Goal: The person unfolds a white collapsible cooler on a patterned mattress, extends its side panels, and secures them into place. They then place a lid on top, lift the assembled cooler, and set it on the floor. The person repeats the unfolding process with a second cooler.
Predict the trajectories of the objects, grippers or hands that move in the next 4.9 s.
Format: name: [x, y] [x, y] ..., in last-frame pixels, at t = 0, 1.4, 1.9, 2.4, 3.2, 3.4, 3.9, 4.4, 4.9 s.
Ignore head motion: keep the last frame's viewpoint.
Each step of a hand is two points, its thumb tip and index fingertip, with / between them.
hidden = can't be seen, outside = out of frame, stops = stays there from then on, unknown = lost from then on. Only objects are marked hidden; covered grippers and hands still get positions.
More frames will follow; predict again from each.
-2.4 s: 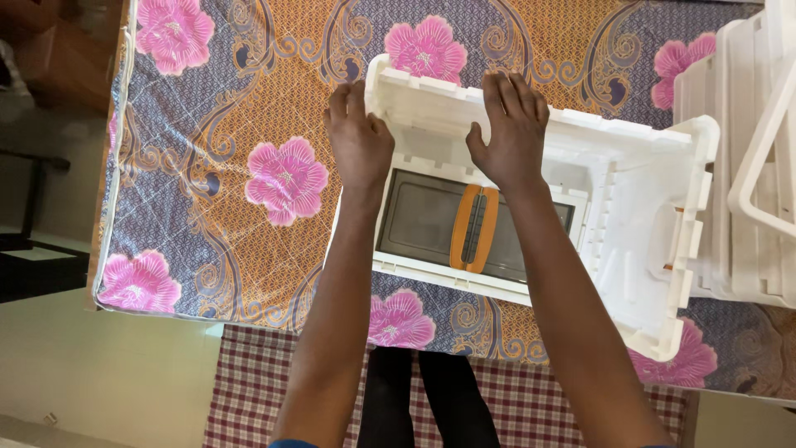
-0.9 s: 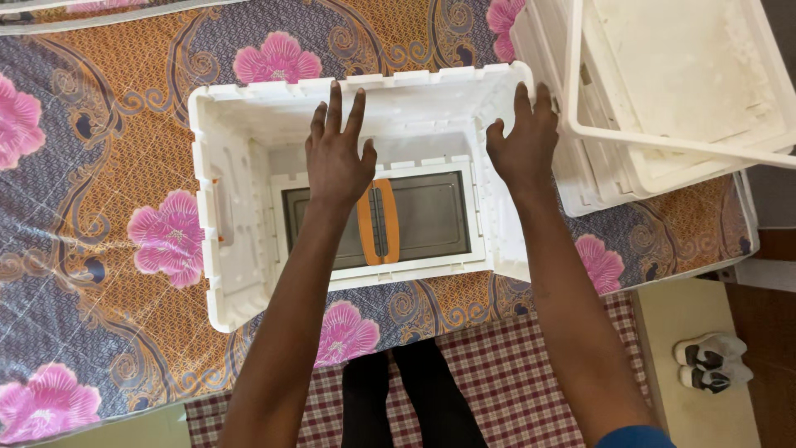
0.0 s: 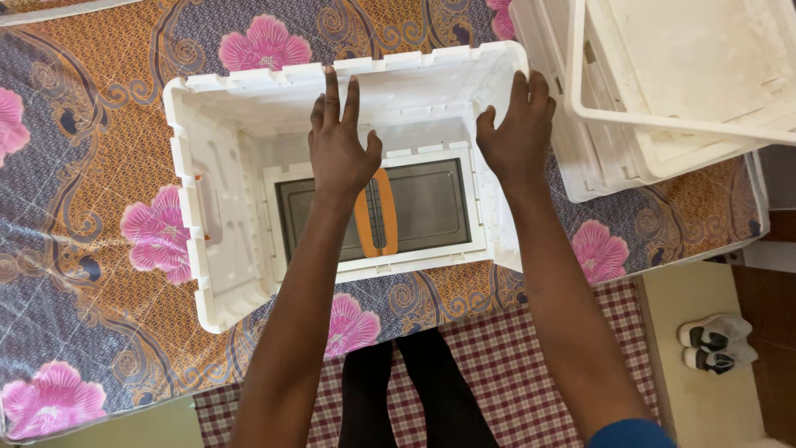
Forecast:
white collapsible cooler box: [354, 187] [389, 178] [378, 181] [380, 181] [388, 187] [396, 187] [392, 187] [382, 186] [398, 182]
left hand: [367, 138]/[352, 79] [252, 145]/[205, 117] [254, 145]/[207, 119] [246, 134]/[202, 108] [329, 214]/[318, 196] [346, 241]/[335, 224] [353, 227]/[310, 205] [342, 186]/[291, 158] [273, 172]/[231, 140]
right hand: [490, 114]/[519, 76] [473, 123]/[486, 74] [473, 123]/[506, 73] [482, 120]/[512, 76] [413, 184]/[415, 165] [381, 200]/[386, 160] [375, 191]/[381, 169] [351, 189]/[352, 176] [372, 124]/[359, 76]

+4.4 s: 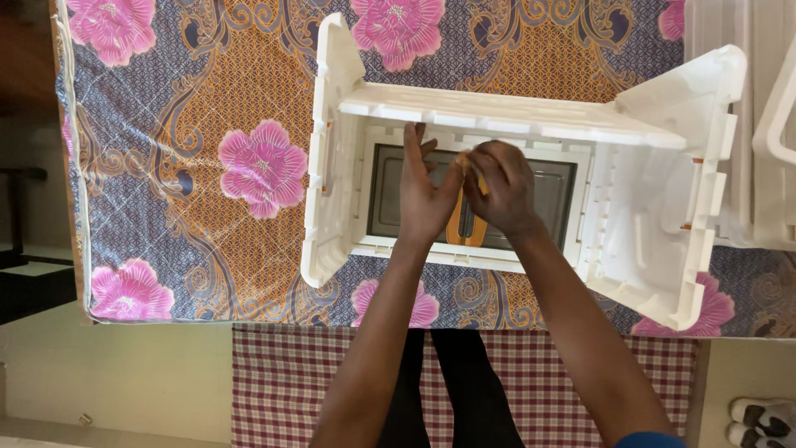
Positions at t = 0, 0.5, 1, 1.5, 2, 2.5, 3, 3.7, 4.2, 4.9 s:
white collapsible cooler box: [504, 174] [525, 174] [515, 172] [520, 175] [522, 163] [520, 161] [527, 159] [525, 171] [513, 175] [509, 170]
left hand: [459, 165]/[410, 121] [397, 137]/[368, 94] [328, 157]/[320, 100] [329, 147]/[316, 103] [302, 219]/[291, 197] [322, 251]/[308, 236] [332, 248]/[318, 231] [346, 262]/[334, 245] [340, 251]/[319, 232] [326, 233]/[304, 211]
right hand: [465, 169]/[472, 155] [511, 98]/[523, 38] [514, 95]/[527, 28] [502, 115]/[515, 66] [454, 178]/[481, 130] [458, 183]/[485, 127] [475, 181]/[500, 146] [499, 200]/[514, 156] [499, 202]/[515, 153] [488, 253]/[506, 214]

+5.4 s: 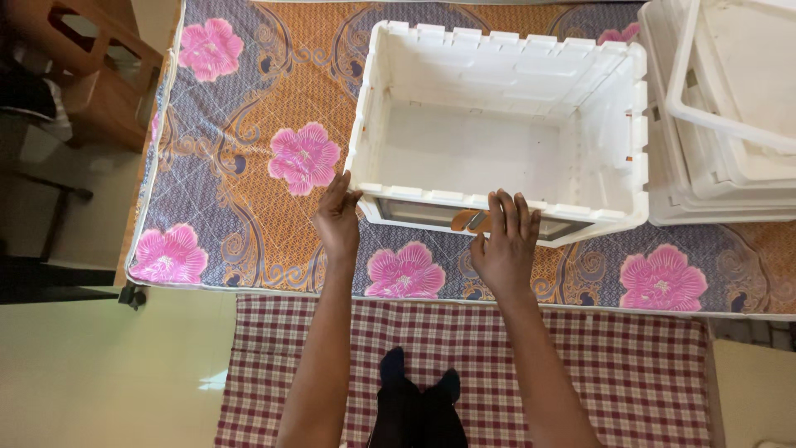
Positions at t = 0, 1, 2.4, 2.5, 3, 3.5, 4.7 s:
white collapsible cooler box: [498, 134] [494, 138] [502, 138] [507, 138] [510, 150] [514, 153] [508, 144]
left hand: [353, 197]/[347, 174] [348, 199]/[346, 174] [392, 203]/[374, 180] [396, 206]/[380, 185] [392, 213]/[384, 199] [391, 216]/[384, 202] [385, 207]/[374, 196]
right hand: [482, 238]/[495, 197] [482, 243]/[494, 205] [606, 235]/[628, 215] [624, 237]/[652, 221] [631, 235]/[645, 224] [631, 237]/[646, 225] [631, 231]/[636, 225]

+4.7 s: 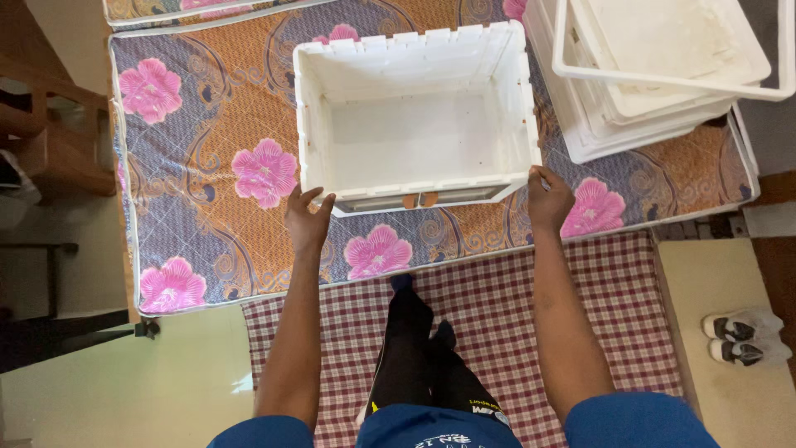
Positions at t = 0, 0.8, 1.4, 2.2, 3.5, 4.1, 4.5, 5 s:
left hand: [330, 198]/[319, 191] [413, 96]/[412, 72] [443, 77]/[421, 38] [442, 75]/[414, 42] [348, 116]/[325, 95] [358, 94]/[321, 70] [346, 107]/[301, 99] [346, 109]/[302, 98]
right hand: [533, 171]/[537, 164] [511, 92]/[532, 68] [516, 89]/[528, 70] [521, 83]/[538, 58] [451, 93]/[469, 72] [416, 91]/[422, 51] [416, 87]/[420, 46] [427, 81]/[440, 43]

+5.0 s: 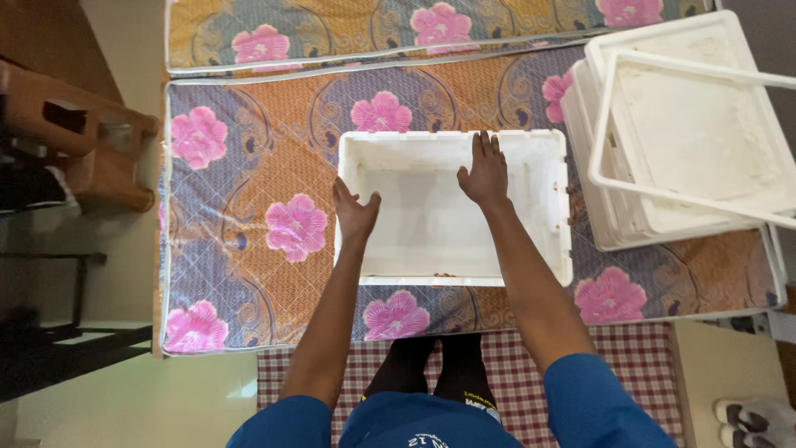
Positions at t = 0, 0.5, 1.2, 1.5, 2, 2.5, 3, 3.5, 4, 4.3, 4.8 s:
white rectangular rim frame: [709, 139] [709, 139] [709, 139] [709, 139] [709, 139] [709, 139] [717, 130] [685, 139] [703, 133] [713, 141] [655, 166]
left hand: [377, 194]/[334, 177] [380, 196]/[339, 180] [384, 202]/[345, 184] [419, 196]/[390, 171] [529, 182]/[514, 154] [593, 179]/[582, 152] [610, 158]/[588, 134] [578, 167]/[566, 153] [591, 154]/[584, 138] [576, 162]/[572, 142] [495, 201]/[496, 182]
right hand: [463, 170]/[480, 134] [531, 188]/[562, 157] [534, 183]/[568, 159] [540, 195]/[576, 176] [632, 231]/[671, 225] [729, 242]/[768, 241] [792, 221]/outside outside outside outside [748, 300]/[771, 288]

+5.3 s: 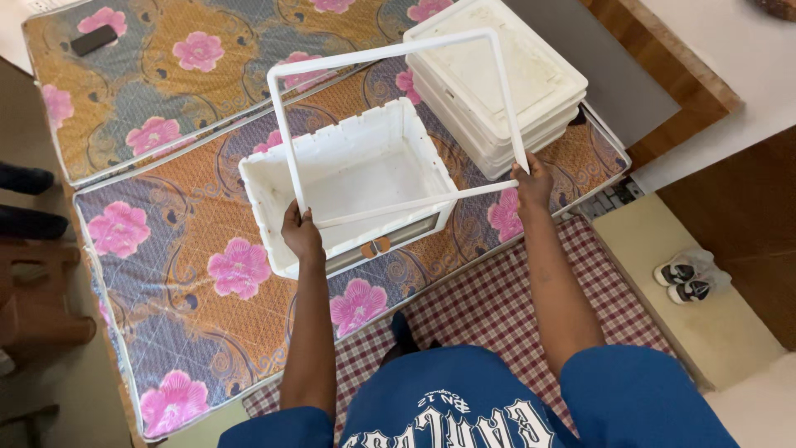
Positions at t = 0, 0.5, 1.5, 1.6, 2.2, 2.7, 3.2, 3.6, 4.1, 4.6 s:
white rectangular rim frame: [398, 127] [363, 162] [346, 180] stops
left hand: [309, 214]/[300, 202] [284, 264]/[274, 247] [276, 264]/[262, 252] [275, 265]/[263, 251] [278, 266]/[265, 253] [276, 269]/[265, 255] [276, 267]/[263, 253] [276, 267]/[260, 247] stops
right hand: [514, 167]/[521, 154] [475, 182]/[479, 167] [444, 188]/[450, 171] [444, 188]/[449, 172] [441, 190]/[447, 173] [440, 192]/[448, 176] [441, 193]/[449, 176] [440, 183]/[443, 166] [448, 191]/[441, 171] [448, 191]/[440, 172]

